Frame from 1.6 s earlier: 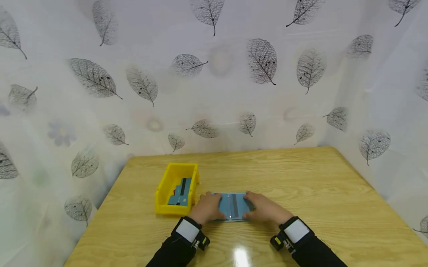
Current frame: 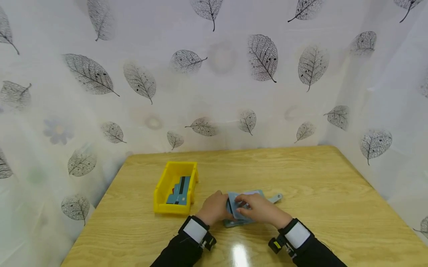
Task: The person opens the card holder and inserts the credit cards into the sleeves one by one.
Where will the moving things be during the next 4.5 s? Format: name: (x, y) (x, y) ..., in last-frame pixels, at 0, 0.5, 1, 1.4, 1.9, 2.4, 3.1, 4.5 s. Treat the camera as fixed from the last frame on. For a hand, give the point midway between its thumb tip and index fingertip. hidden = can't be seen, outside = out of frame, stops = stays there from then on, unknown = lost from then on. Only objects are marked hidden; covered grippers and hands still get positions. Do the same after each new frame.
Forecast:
left hand: (233, 212) (229, 211) (208, 176) (186, 183) (183, 194) (183, 191) stops

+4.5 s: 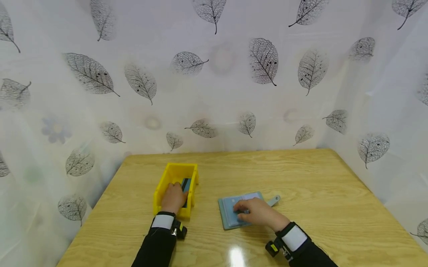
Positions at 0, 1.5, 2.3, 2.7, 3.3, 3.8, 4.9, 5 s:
blue card with black stripe: (185, 187) (178, 171) (233, 201) (234, 201) (243, 204) (248, 207) stops
left hand: (183, 190) (174, 176) (236, 207) (236, 210) stops
right hand: (236, 215) (235, 215) (239, 212) (241, 210) (250, 209) (254, 213) stops

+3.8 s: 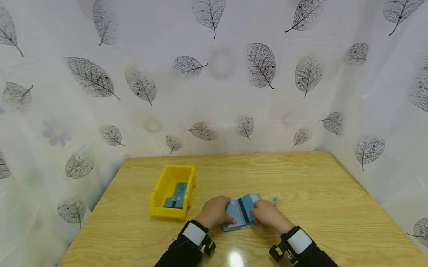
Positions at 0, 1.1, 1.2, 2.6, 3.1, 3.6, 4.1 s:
right hand: (253, 214) (252, 214) (252, 214) (251, 217) (253, 218) (253, 218) (245, 210)

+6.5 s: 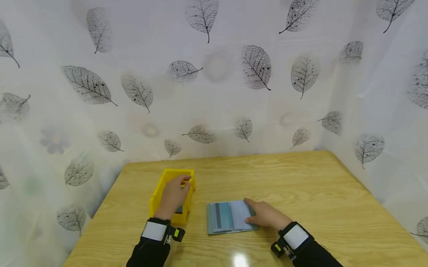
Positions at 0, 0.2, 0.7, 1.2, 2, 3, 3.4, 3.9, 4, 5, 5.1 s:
yellow plastic bin: (173, 197) (173, 197) (173, 197) (173, 197) (173, 197) (189, 198) stops
blue card with black stripe: (179, 198) (179, 198) (180, 195) (180, 196) (181, 197) (196, 180) (216, 193) (228, 212) (227, 212) (235, 215) (236, 214)
left hand: (192, 184) (183, 194) (182, 201) (181, 201) (178, 189) (197, 185) (218, 199) (230, 216) (229, 215) (236, 216) (236, 216)

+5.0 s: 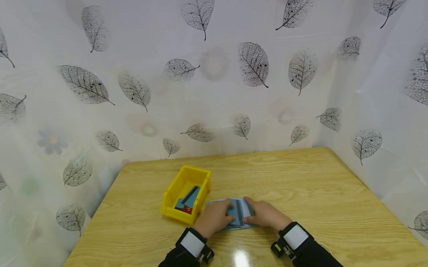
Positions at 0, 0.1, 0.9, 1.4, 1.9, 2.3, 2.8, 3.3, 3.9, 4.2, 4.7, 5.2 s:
blue card with black stripe: (234, 212) (235, 212) (243, 209) (244, 210) (242, 211) (241, 212) (241, 213) (243, 214) (248, 213) stops
left hand: (235, 214) (235, 213) (243, 214) (242, 220) (239, 220) (235, 222) (228, 222) (236, 225) (241, 222) stops
right hand: (244, 210) (244, 210) (244, 209) (243, 209) (242, 210) (242, 210) (242, 210) (244, 208) (247, 206) (246, 206) (247, 202) (246, 199)

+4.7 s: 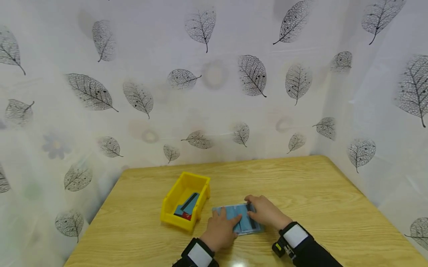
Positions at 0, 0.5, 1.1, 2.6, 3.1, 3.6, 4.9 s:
blue card with black stripe: (247, 218) (247, 217) (239, 213) hidden hidden hidden hidden
left hand: (241, 227) (241, 227) (238, 217) (227, 215) (225, 215) (198, 191) (190, 200)
right hand: (246, 208) (245, 205) (237, 202) (234, 218) (232, 220) stops

